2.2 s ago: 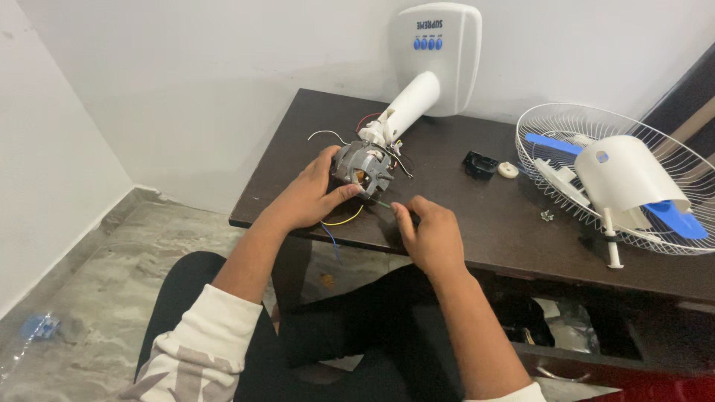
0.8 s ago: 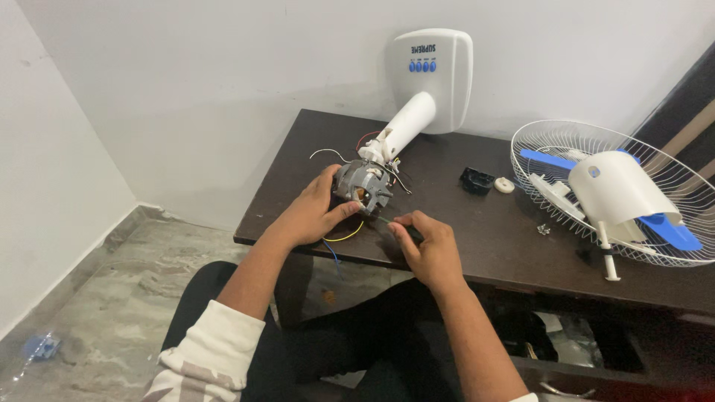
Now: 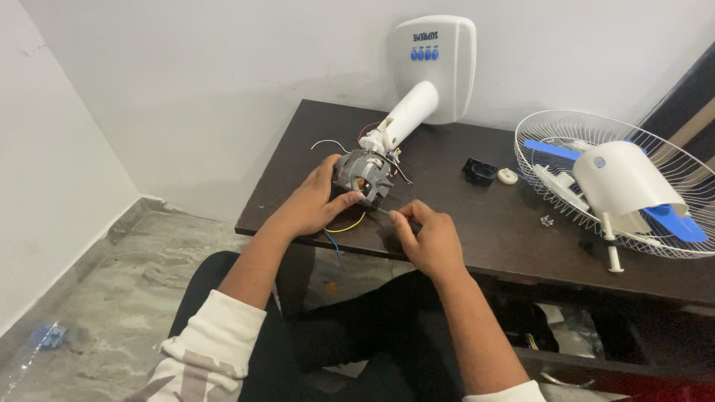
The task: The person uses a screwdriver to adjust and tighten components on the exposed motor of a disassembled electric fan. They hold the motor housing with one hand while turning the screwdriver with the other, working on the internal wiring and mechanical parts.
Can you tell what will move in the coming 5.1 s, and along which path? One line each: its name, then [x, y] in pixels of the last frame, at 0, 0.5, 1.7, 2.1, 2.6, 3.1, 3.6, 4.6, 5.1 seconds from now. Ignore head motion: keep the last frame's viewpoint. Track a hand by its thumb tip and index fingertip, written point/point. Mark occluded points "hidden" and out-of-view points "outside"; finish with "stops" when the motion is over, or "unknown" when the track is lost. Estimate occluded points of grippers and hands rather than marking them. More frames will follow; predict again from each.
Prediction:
green-handled screwdriver: [398, 217] [397, 219] [399, 217] [400, 215] [398, 218] [401, 211] [400, 217] [401, 216] [414, 216]
right hand: [392, 215]/[400, 218] [405, 239]/[392, 228] [393, 216]/[399, 217] [390, 220]/[395, 210] [390, 230]/[396, 210] [398, 215]/[399, 204] [396, 221]/[400, 212] [394, 217]/[392, 208] [411, 213]/[408, 215]

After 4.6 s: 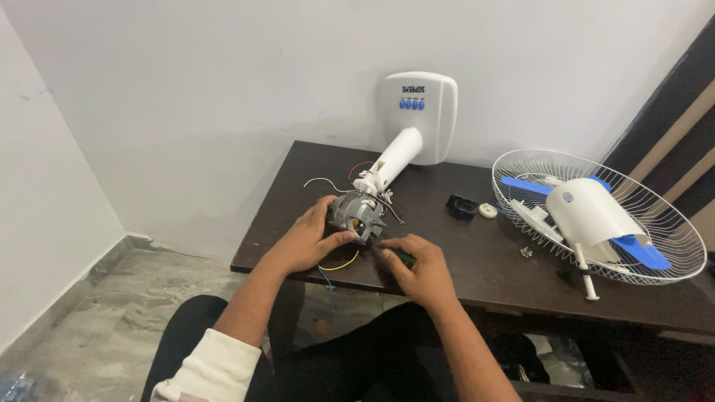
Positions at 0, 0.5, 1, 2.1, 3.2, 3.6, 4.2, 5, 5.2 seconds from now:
right hand: [385, 252]/[383, 243] [401, 247]/[399, 249] [401, 244]/[400, 248] [399, 247]/[397, 248] [396, 242]/[405, 257] [391, 252]/[404, 256] [398, 257]/[400, 251] [386, 255]/[391, 244] [389, 256]/[397, 244]

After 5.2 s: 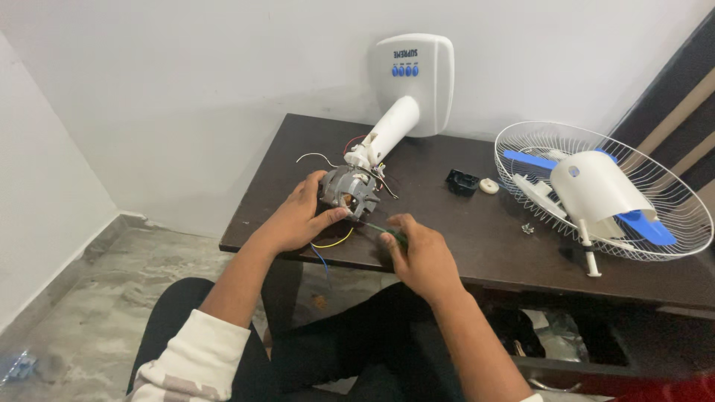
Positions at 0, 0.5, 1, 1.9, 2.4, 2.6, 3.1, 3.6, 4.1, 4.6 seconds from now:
green-handled screwdriver: [388, 232] [385, 229] [381, 234] [389, 233] [379, 238] [379, 234] [380, 230] [383, 227] [364, 233] [390, 235]
left hand: [346, 209]/[322, 170] [346, 212]/[322, 172] [348, 214]/[324, 173] [354, 182]/[336, 168] [390, 186]/[362, 160] [375, 169]/[354, 161] [364, 170]/[346, 166] stops
right hand: [384, 234]/[391, 222] [379, 234]/[386, 224] [380, 237]/[378, 229] [392, 232]/[388, 228] [376, 233]/[380, 233] [376, 235]/[381, 235] [393, 244]/[377, 223] [380, 226]/[391, 233] [375, 246]/[364, 246] [396, 234]/[389, 222]

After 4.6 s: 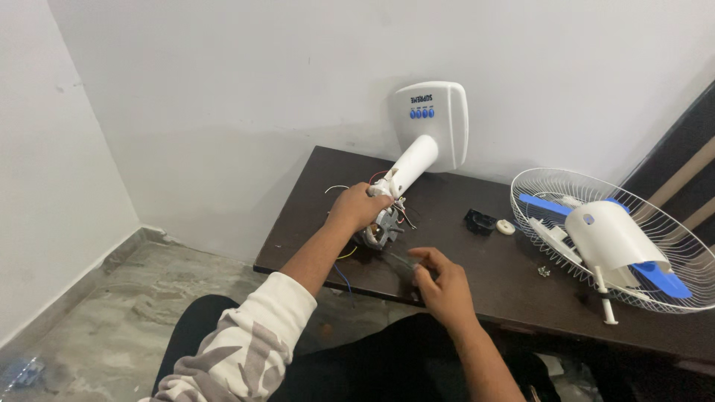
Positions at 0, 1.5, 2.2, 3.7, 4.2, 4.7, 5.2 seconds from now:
right hand: [417, 266]/[410, 254] [410, 255]/[409, 261] [409, 257]/[409, 262] [396, 265]/[398, 256] [404, 253]/[403, 260] [407, 251]/[405, 260] [407, 248]/[404, 259]

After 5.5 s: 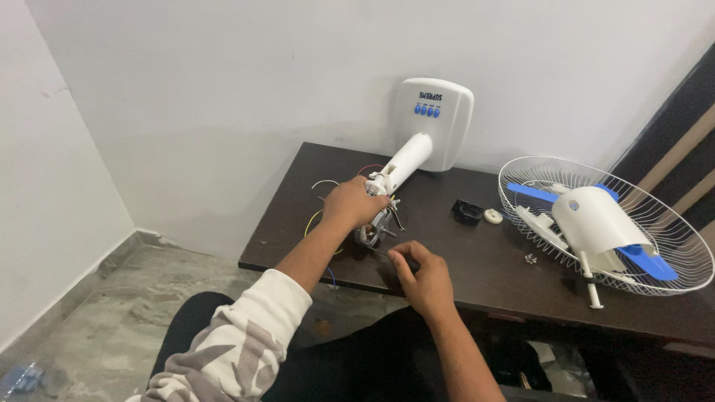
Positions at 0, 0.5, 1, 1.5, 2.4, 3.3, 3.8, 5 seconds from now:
right hand: [392, 254]/[394, 254] [397, 256]/[395, 260] [400, 249]/[396, 259] [406, 237]/[398, 255] [398, 255]/[397, 256] [394, 264]/[398, 262] [400, 258]/[402, 271] [390, 266]/[390, 252]

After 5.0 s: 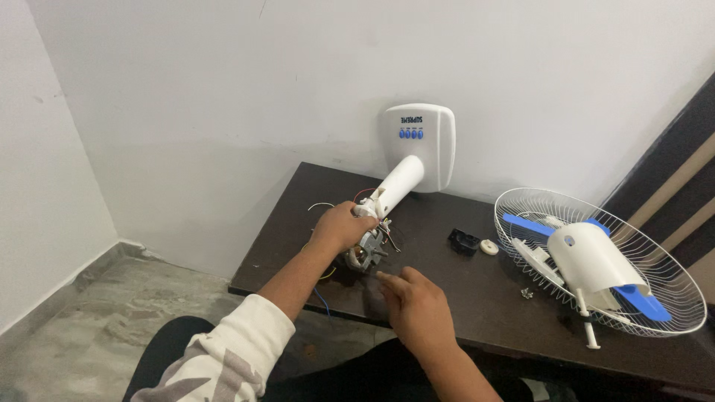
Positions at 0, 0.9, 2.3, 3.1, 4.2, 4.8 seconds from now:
green-handled screwdriver: [388, 281] [402, 285] [391, 286] stops
right hand: [382, 291]/[382, 277] [397, 278]/[391, 283] [385, 282]/[387, 287] [386, 277]/[390, 287] [376, 288]/[384, 271] [379, 285]/[386, 279]

